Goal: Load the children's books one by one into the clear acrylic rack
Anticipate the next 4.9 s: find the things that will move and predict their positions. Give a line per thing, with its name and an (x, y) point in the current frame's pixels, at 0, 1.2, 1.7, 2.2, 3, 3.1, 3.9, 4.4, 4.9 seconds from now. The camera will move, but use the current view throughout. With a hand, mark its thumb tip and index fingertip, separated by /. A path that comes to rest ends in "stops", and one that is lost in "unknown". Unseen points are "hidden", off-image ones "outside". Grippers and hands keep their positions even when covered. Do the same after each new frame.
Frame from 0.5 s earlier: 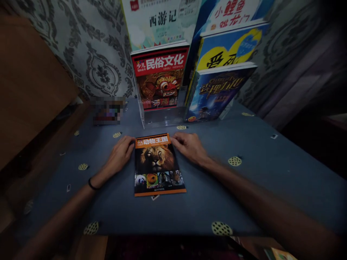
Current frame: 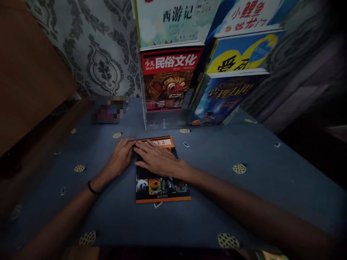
left hand: (132, 147)/(139, 143) (176, 181)/(187, 172) (154, 157)/(163, 150) (144, 147)/(150, 141) (144, 147)/(150, 141) (144, 147)/(150, 141) (140, 146)/(143, 140) stops
right hand: (134, 165)/(133, 151) (175, 142)/(166, 137) (171, 146)/(164, 140) (146, 170)/(137, 166) (162, 226)/(143, 200) (165, 220)/(148, 190) (161, 152)/(155, 143) (167, 149)/(162, 141) (168, 150)/(163, 142)

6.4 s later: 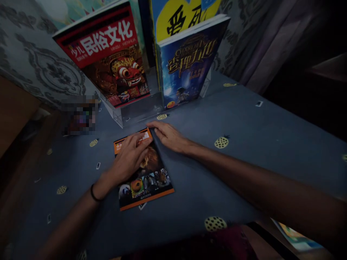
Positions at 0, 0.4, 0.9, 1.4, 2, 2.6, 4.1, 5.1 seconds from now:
orange animal book with lion cover: (140, 167) (140, 167) (140, 165) (137, 164) (122, 148) (118, 137) (105, 137) (53, 58)
left hand: (146, 149)/(154, 139) (123, 142)/(128, 134) (114, 152)/(114, 141) (116, 149)/(120, 142) (86, 128)/(98, 121) (87, 142)/(106, 143) (83, 145)/(81, 144) (37, 70)/(46, 66)
right hand: (156, 130)/(144, 126) (149, 134)/(142, 129) (147, 140)/(143, 132) (144, 135)/(144, 119) (135, 143)/(138, 141) (137, 134)/(140, 139) (129, 120)/(144, 122) (119, 33)/(110, 42)

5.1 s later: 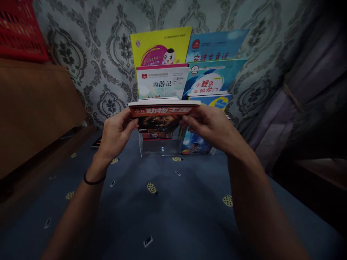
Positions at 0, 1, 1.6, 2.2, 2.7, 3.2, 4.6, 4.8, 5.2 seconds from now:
orange animal book with lion cover: (161, 123) (160, 155) (161, 122) (162, 120) (164, 121) (164, 120) (159, 112) stops
left hand: (140, 119)/(141, 116) (145, 154)/(142, 155) (141, 121)/(140, 122) (143, 120)/(142, 122) (146, 121)/(144, 123) (147, 121)/(144, 124) (144, 104)/(135, 88) (146, 104)/(138, 86) (146, 106)/(138, 88)
right hand: (182, 118)/(175, 117) (172, 151)/(179, 151) (183, 116)/(172, 115) (183, 116)/(173, 114) (184, 116)/(176, 114) (185, 115)/(176, 113) (178, 109)/(178, 92) unknown

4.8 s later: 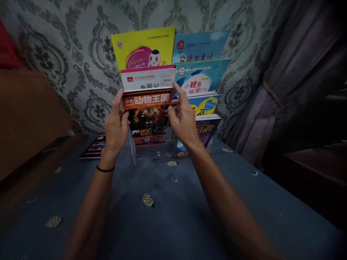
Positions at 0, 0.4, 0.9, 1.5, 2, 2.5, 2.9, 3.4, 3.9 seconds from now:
orange animal book with lion cover: (147, 116) (147, 118) (147, 121) (147, 124) stops
left hand: (132, 110)/(122, 90) (133, 112)/(123, 93) (134, 115)/(126, 99) (132, 114)/(127, 101) (126, 119)/(128, 103) (127, 121)/(128, 102) (130, 123)/(126, 106) (131, 123)/(124, 102) (132, 129)/(131, 117)

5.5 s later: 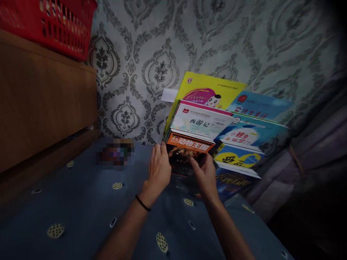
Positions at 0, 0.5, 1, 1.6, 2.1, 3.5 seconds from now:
left hand: (162, 157)/(166, 143) (161, 156)/(165, 144) (155, 172)/(162, 155) (155, 171)/(161, 159) (161, 166)/(162, 149) (152, 166)/(161, 160)
right hand: (191, 157)/(197, 147) (191, 157)/(195, 148) (190, 160)/(195, 150) (188, 162)/(192, 154) (189, 161)/(191, 156) (190, 161)/(192, 157)

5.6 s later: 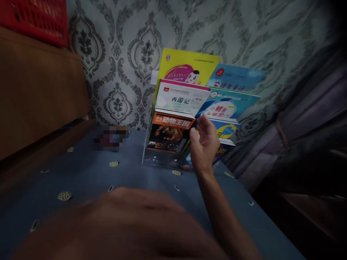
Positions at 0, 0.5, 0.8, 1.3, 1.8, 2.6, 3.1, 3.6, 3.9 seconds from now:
black book with colorful pictures: (111, 139) (111, 139) (109, 141) (109, 145) (123, 178) (132, 191) (135, 194) (136, 198) (138, 199)
right hand: (193, 130)/(199, 117) (137, 195)/(129, 201) (138, 199)/(130, 206) (137, 191)/(129, 193) (143, 172)/(140, 167) (153, 176)/(152, 169) (154, 177)/(154, 169) stops

